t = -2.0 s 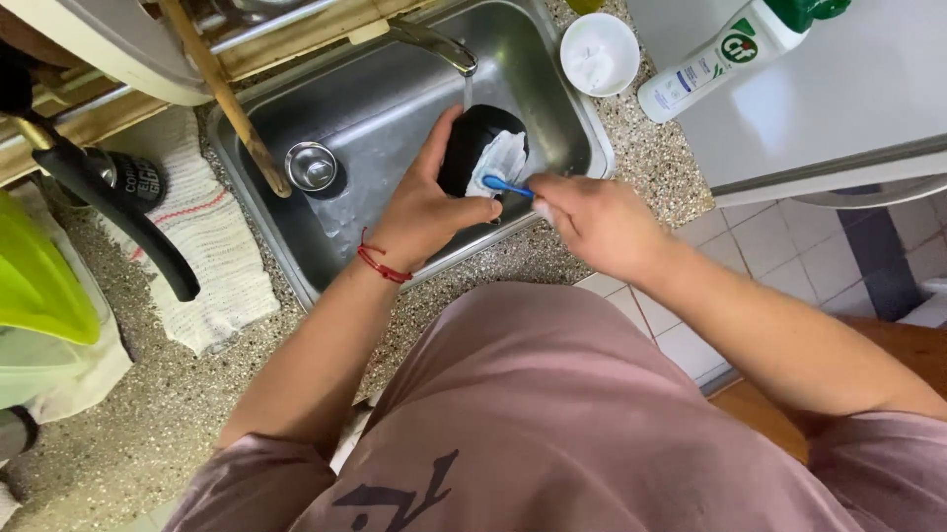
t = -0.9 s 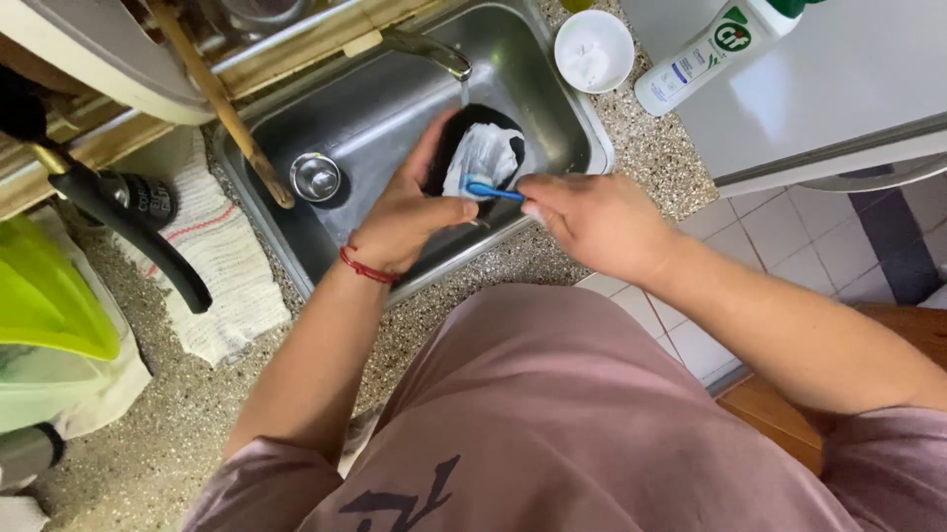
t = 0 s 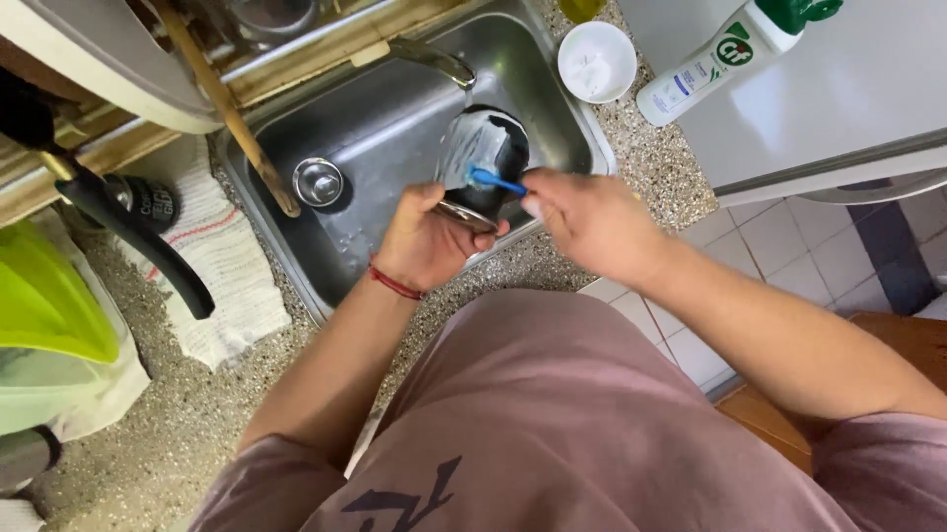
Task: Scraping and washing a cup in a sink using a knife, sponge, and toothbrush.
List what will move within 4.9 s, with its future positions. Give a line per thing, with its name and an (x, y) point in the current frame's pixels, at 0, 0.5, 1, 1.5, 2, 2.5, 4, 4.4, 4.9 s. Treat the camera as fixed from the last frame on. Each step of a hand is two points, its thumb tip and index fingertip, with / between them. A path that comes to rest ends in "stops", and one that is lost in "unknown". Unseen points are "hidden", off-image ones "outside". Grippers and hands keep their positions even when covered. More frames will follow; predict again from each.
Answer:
blue and yellow toothbrush: (525, 191) (542, 178) (554, 164) (561, 162) (540, 199) (571, 150) (546, 184) (547, 186) (557, 203)
left hand: (438, 178)/(488, 175) (425, 183)/(507, 185) (424, 173)/(511, 183) (445, 170)/(509, 185) (472, 196)/(459, 130) (501, 210)/(449, 107) (492, 226)/(461, 114) (488, 225)/(459, 115) (488, 227)/(458, 105)
right hand: (540, 191)/(520, 184) (538, 193)/(528, 190) (552, 193)/(555, 198) (562, 183)/(562, 185) (554, 199)/(550, 205) (574, 171)/(575, 187) (545, 195)/(560, 202) (544, 202)/(562, 200) (551, 212)/(570, 210)

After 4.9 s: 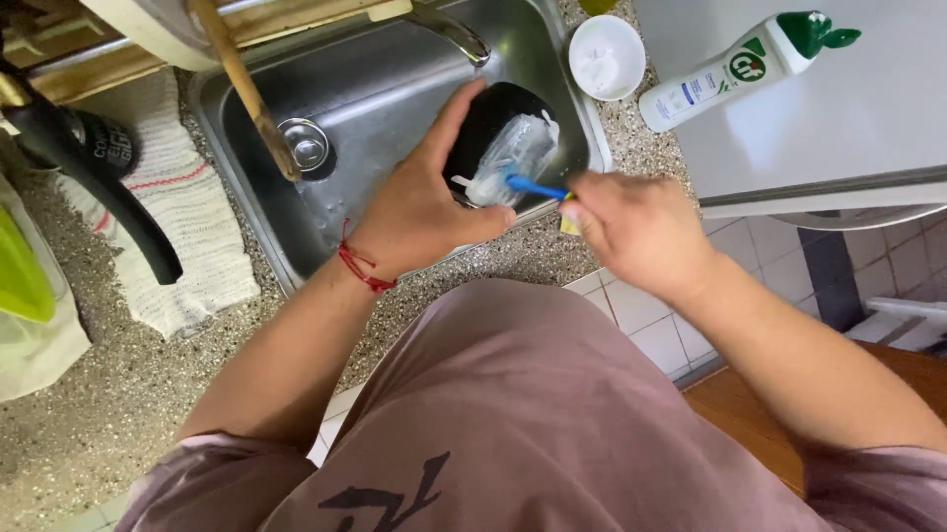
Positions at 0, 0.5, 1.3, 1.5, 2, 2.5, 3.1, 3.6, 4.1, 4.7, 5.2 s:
black cup with metal rim: (500, 145) (505, 146) (507, 148) (506, 149) (500, 155) (503, 167) (506, 165) (501, 155) (498, 152) (496, 154) (500, 145)
blue and yellow toothbrush: (570, 197) (583, 194) (596, 177) (587, 177) (593, 160) (593, 173) (567, 208) (600, 163) (564, 200) (593, 167) (592, 156)
left hand: (506, 214)/(488, 78) (511, 218)/(490, 81) (513, 220)/(497, 84) (513, 215)/(492, 78) (505, 232)/(488, 80) (500, 237)/(491, 96) (501, 228)/(494, 100) (500, 225)/(492, 92) (490, 211)/(481, 93) (476, 204)/(472, 100) (477, 201)/(468, 94)
right hand: (564, 205)/(580, 205) (576, 207)/(584, 201) (586, 196)/(601, 206) (580, 199)/(590, 205) (578, 192)/(589, 185) (589, 182)/(596, 188) (583, 204)/(585, 213) (586, 198)/(591, 201) (577, 203)/(588, 211) (584, 188)/(598, 196) (581, 186)/(595, 193)

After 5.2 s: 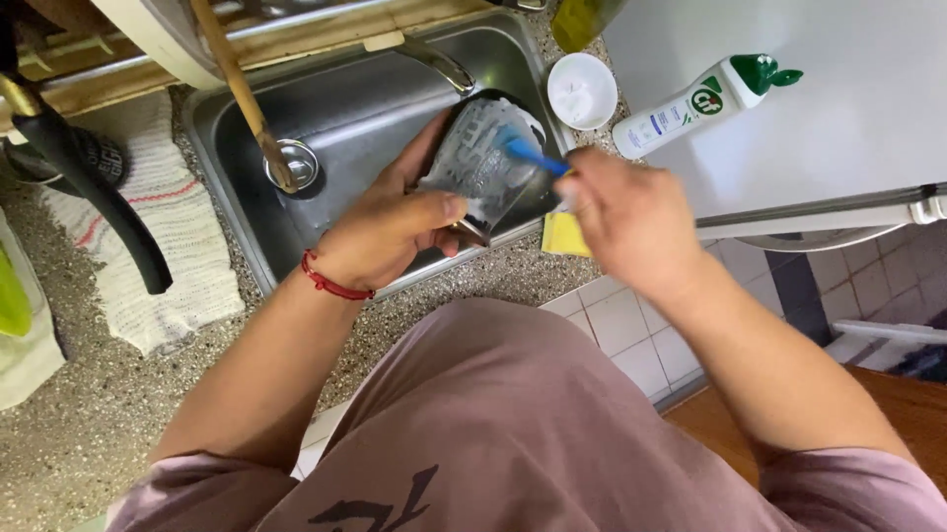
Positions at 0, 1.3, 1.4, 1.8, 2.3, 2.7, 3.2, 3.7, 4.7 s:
black cup with metal rim: (482, 161) (494, 168) (490, 173) (495, 180) (491, 178) (495, 175) stops
blue and yellow toothbrush: (567, 171) (571, 190) (584, 194) (551, 216) (569, 206) (552, 221) (572, 189) (582, 169) (547, 211)
left hand: (462, 211)/(452, 115) (490, 226)/(475, 113) (487, 227)/(474, 112) (495, 232)/(484, 121) (490, 234)/(479, 116) (475, 214)/(473, 135) (464, 204)/(475, 139) (462, 208)/(482, 141) (453, 174)/(507, 196)
right hand: (557, 198)/(571, 206) (569, 209)/(584, 226) (579, 204)/(594, 218) (559, 223)/(575, 230) (562, 231)/(577, 241) (553, 233)/(570, 239) (563, 216)/(573, 227) (575, 203)/(580, 213) (562, 202)/(559, 208)

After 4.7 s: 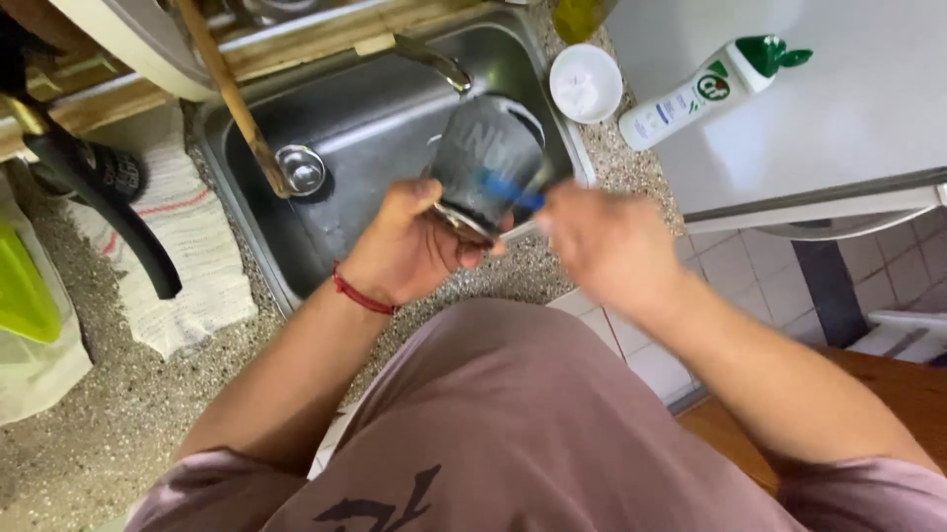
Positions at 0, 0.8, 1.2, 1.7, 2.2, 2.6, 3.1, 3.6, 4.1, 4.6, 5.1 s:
black cup with metal rim: (484, 166) (480, 162) (478, 158) (475, 160) (474, 168) (473, 164) (420, 208) (412, 225) (424, 215) (444, 170) (453, 173)
blue and yellow toothbrush: (543, 205) (541, 215) (580, 171) (579, 162) (555, 194) (554, 198) (620, 112) (614, 105) (610, 135) (519, 212) (559, 202)
left hand: (441, 173)/(498, 192) (428, 172)/(492, 206) (407, 167)/(502, 189) (399, 168)/(500, 189) (397, 169)/(504, 189) (399, 175)/(506, 191) (380, 220)/(440, 211) (373, 241)/(431, 232) (373, 218)/(443, 232) (378, 179)/(471, 192) (382, 182)/(481, 194)
right hand: (557, 196)/(556, 202) (545, 226)/(548, 227) (574, 198)/(570, 191) (566, 188)/(568, 186) (549, 207)/(555, 205) (559, 199)/(561, 195) (628, 130)/(620, 109) (621, 122)/(614, 122) (624, 137)/(609, 131) (528, 216)/(511, 192) (560, 210)/(554, 183)

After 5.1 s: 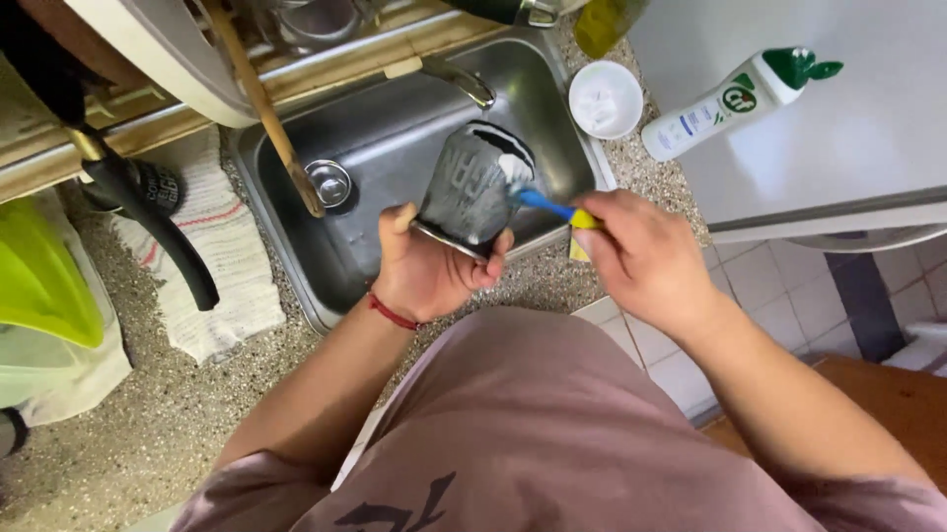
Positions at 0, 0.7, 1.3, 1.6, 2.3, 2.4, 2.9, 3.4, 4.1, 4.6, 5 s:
black cup with metal rim: (475, 189) (492, 189) (489, 186) (491, 185) (497, 180) (500, 176) (509, 182) (512, 189) (508, 183) (499, 179) (500, 182)
blue and yellow toothbrush: (580, 217) (581, 201) (557, 235) (576, 196) (558, 241) (582, 191) (591, 209) (591, 210) (575, 224) (595, 201) (571, 211)
left hand: (406, 198)/(502, 209) (417, 197)/(514, 227) (410, 199)/(507, 236) (421, 197)/(515, 239) (445, 191)/(513, 237) (451, 194)/(517, 241) (481, 207)/(486, 160) (491, 217)/(479, 154) (488, 211)/(479, 135) (500, 230)/(474, 134) (506, 238)/(477, 128)
right hand: (580, 225)/(574, 198) (575, 225)/(572, 208) (566, 247)/(560, 223) (574, 226)/(567, 205) (590, 231)/(572, 222) (586, 226)/(573, 216) (590, 231)/(582, 212) (589, 234)/(578, 213) (584, 233)/(580, 206) (598, 231)/(584, 211) (578, 231)/(586, 214)

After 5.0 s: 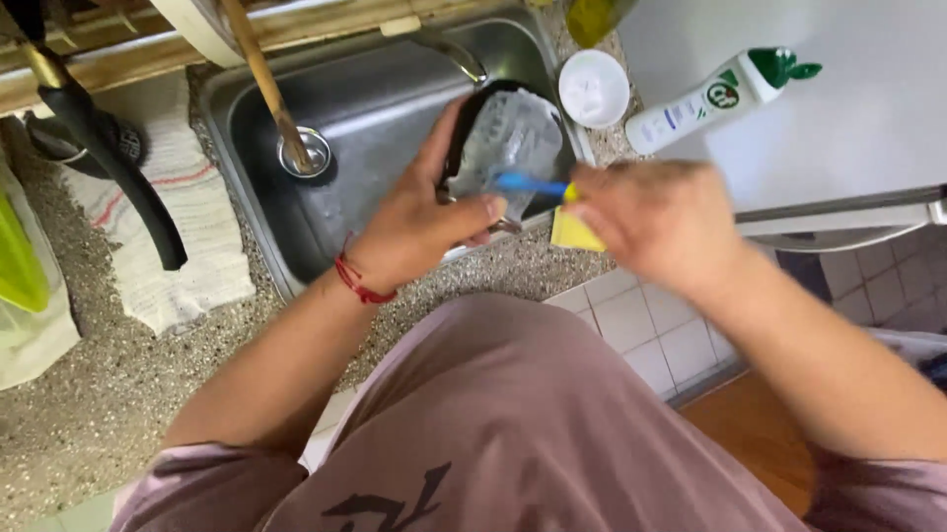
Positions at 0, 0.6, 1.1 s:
blue and yellow toothbrush: (570, 191) (589, 189) (576, 190)

